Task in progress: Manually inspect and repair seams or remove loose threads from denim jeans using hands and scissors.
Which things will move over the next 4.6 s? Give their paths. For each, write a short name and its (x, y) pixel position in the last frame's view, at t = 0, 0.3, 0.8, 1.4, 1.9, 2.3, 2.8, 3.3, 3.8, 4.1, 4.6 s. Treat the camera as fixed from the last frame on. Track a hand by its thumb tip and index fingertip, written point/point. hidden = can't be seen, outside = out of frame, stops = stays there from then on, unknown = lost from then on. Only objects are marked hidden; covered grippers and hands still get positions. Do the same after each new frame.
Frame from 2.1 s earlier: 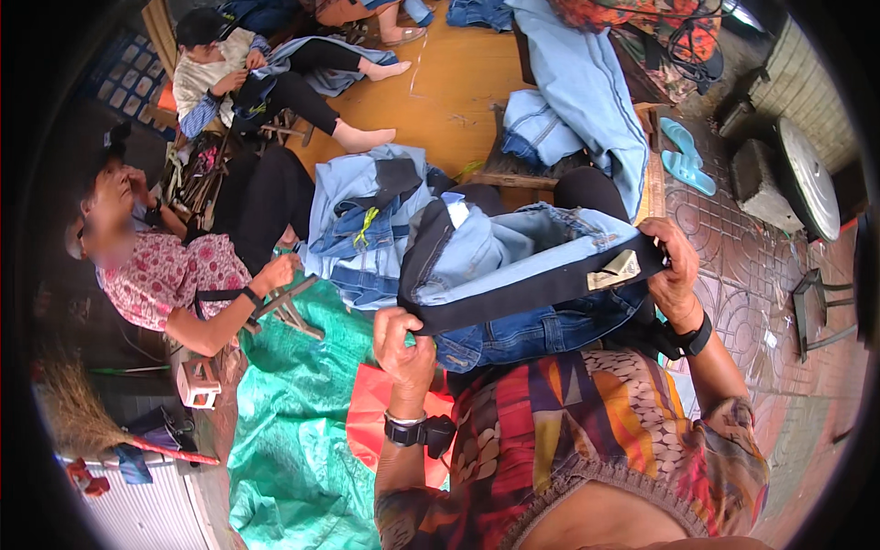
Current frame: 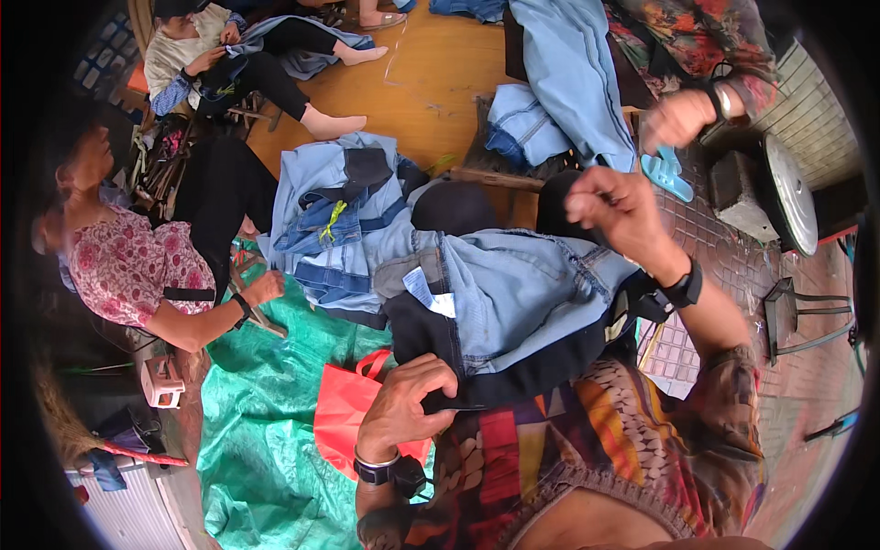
inside-out blue jeans with black waistband: (502, 302) (504, 302) (508, 309) (506, 297) (513, 295) (514, 298) (511, 291) (486, 258) (489, 237) (512, 256) (485, 270)
small metal thread snips: hidden hidden (672, 258) (627, 261) (650, 241) (649, 243) hidden hidden hidden hidden hidden
left hand: (449, 409)/(445, 392) (446, 411)/(444, 390) (438, 416)/(443, 398) (507, 383)/(501, 354) (529, 369)/(536, 340) (413, 293)/(420, 284) (421, 221)/(427, 194) (315, 207)/(319, 192) (223, 298)/(216, 287) (329, 336)/(328, 316) (322, 361)/(317, 339)
right hand: (567, 213)/(572, 213) (704, 247)/(710, 244) (647, 260)/(651, 247) (603, 274)/(602, 261) (620, 249)/(620, 245) (623, 251)/(623, 249) (625, 254)/(626, 252) (665, 182)/(668, 180) (689, 96)/(686, 92) (651, 164)/(656, 165) (668, 196)/(673, 181)

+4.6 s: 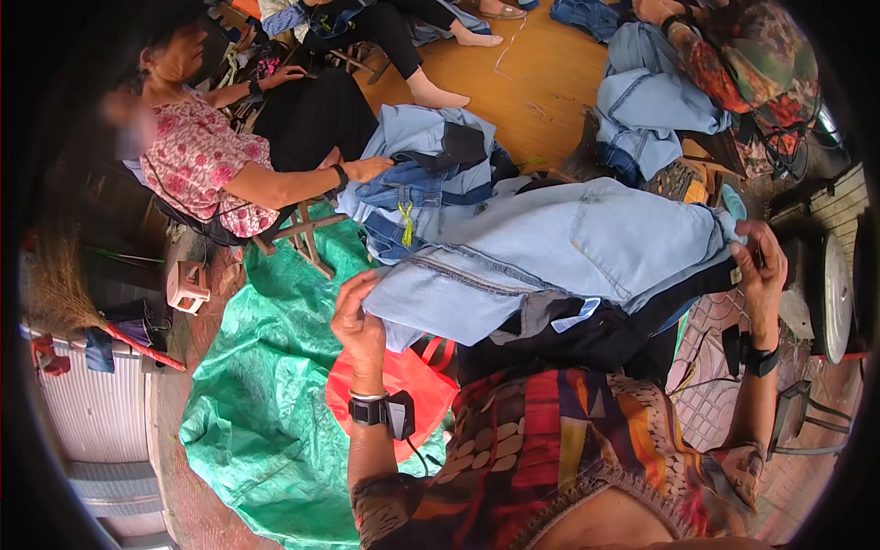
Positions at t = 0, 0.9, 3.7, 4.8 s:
inside-out blue jeans with black waistband: (564, 261) (583, 253) (586, 244) (585, 233)
left hand: (374, 304)/(379, 282) (483, 329)/(472, 296) unknown
right hand: (732, 247)/(740, 235) (665, 319)/(654, 292) (617, 257)/(625, 250) (613, 255)/(622, 248)

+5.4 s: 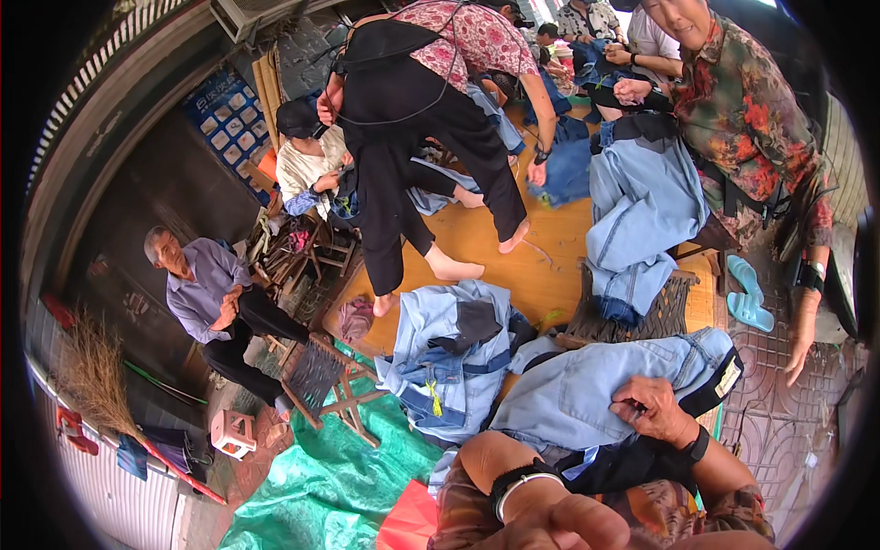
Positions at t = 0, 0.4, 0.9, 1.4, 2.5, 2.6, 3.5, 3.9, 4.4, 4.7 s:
inside-out blue jeans with black waistband: (591, 392) (594, 386) (643, 374) (585, 397) (599, 400) (594, 401) (589, 397) (587, 394) (605, 409) (606, 410)
small metal thread snips: (634, 407) (630, 408) (630, 408) (629, 407) (638, 423) (634, 426) (637, 411) (638, 403) (688, 429) (674, 454)
left hand: outside outside/(536, 544) (647, 376)/(636, 302) (459, 212)/(430, 187) (523, 249)/(510, 233) (527, 274)/(518, 268) (496, 390)/(495, 371) (500, 417)/(500, 398) (496, 466)/(490, 444) (515, 442)/(521, 421)
right hand: (617, 409)/(622, 403) (614, 411)/(618, 405) (618, 409)/(620, 403) (616, 408)/(618, 403) (632, 417)/(624, 408) (629, 419)/(619, 410) (624, 410)/(625, 406) (619, 404)/(624, 400) (671, 426)/(672, 417) (664, 454)/(658, 441)

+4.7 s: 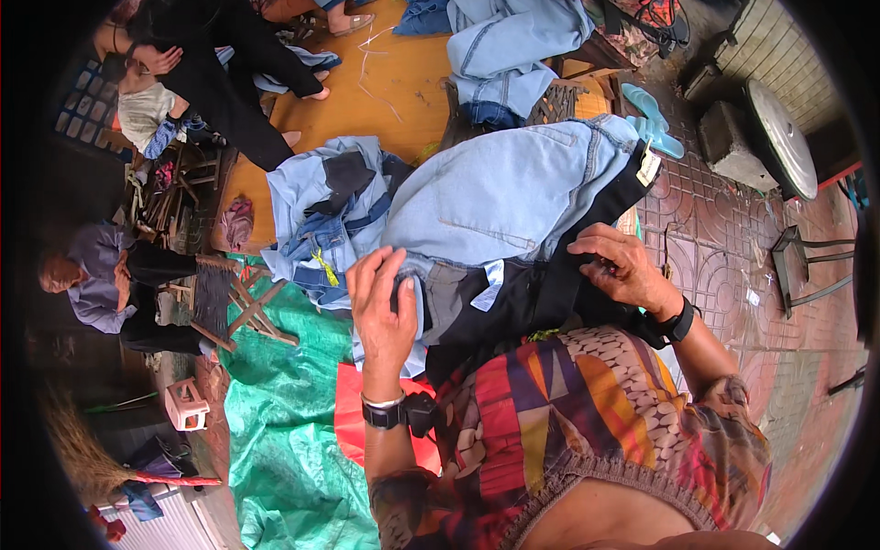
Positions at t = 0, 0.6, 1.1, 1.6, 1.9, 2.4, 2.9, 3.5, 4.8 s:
inside-out blue jeans with black waistband: (502, 220) (501, 232) (505, 219) (468, 209) (442, 210) (440, 213) (446, 208) (402, 274) (472, 216)
small metal thread snips: (602, 267) (607, 304) (636, 323) (533, 337) (534, 228) (495, 236) (495, 239) (532, 256) (592, 86)
left hand: (405, 282)/(402, 253) (394, 262)/(392, 245) (510, 338)/(521, 331) (439, 269)/(472, 232) (427, 260)/(402, 233) (439, 259)/(414, 224) (454, 255)/(430, 225) (528, 295)/(503, 219) (439, 285)/(403, 241)
right hand: (590, 269)/(578, 251) (609, 292)/(584, 285) (609, 304)/(599, 292) (518, 306)/(507, 296) (517, 268)/(518, 224) (502, 248)/(497, 218) (491, 253)/(499, 221) (522, 237)/(496, 187) (587, 116)/(562, 98)

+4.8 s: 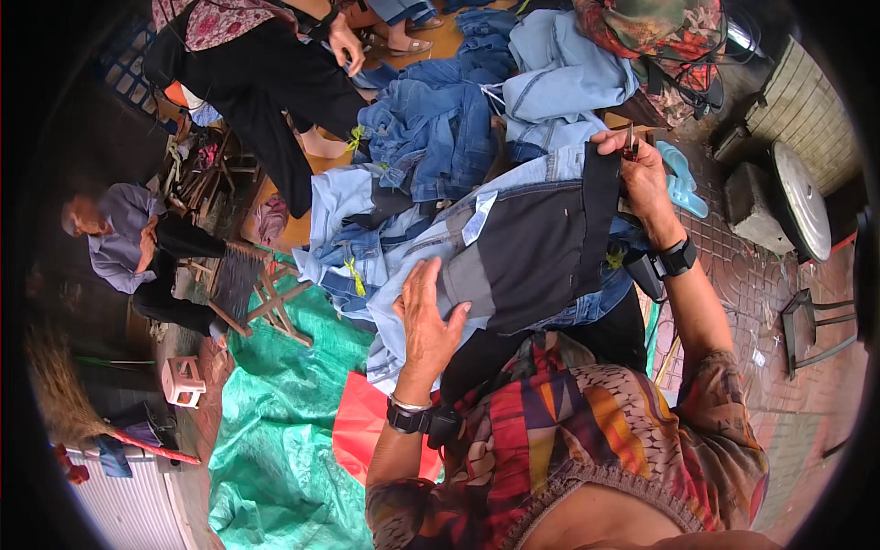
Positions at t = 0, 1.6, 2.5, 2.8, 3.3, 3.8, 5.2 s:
inside-out blue jeans with black waistband: (509, 247) (512, 255) (543, 223) (516, 217) (519, 220) (516, 221) (503, 200)
small metal thread snips: (630, 143) (620, 265) (719, 93) (615, 92) (643, 177) (658, 271) (538, 209)
left hand: (468, 307)/(443, 261) (421, 300)/(422, 286) (432, 233)/(439, 218) (418, 193)/(431, 187) (421, 186)/(439, 187) (421, 187)/(437, 187) (504, 233)/(502, 230)
right hand: (622, 170)/(602, 151) (594, 271)/(607, 257) (679, 93)/(684, 88) (586, 103)/(591, 100) (616, 312)/(622, 258) (635, 267)/(642, 261) (514, 225)/(522, 219)

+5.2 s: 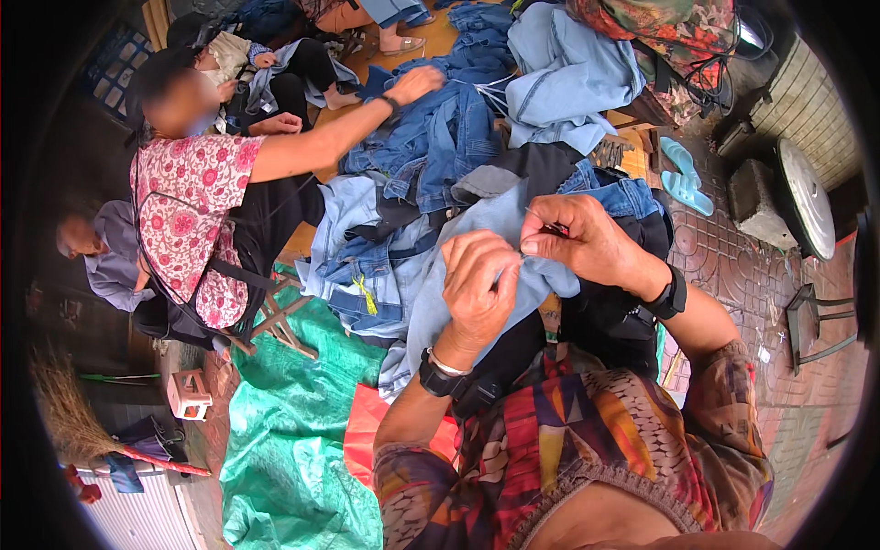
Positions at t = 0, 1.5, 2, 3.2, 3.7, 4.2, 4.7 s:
inside-out blue jeans with black waistband: (516, 220) (524, 214) (523, 213) (553, 230) (550, 234) (539, 221) (541, 222)
small metal thread snips: (553, 230) (559, 244) (563, 244) (673, 225) (623, 251) (553, 266) (579, 244)
left hand: (517, 255)/(516, 253) (527, 264)/(537, 259) (530, 261)/(536, 256) (483, 266)/(474, 257) (518, 254)/(511, 242) (521, 258)/(522, 255) (524, 247)/(529, 251)
right hand: (528, 248)/(536, 241) (575, 251)/(574, 236) (565, 255)/(567, 245) (651, 229)/(659, 214) (601, 253)/(605, 235) (554, 267)/(553, 251) (573, 260)/(580, 238)

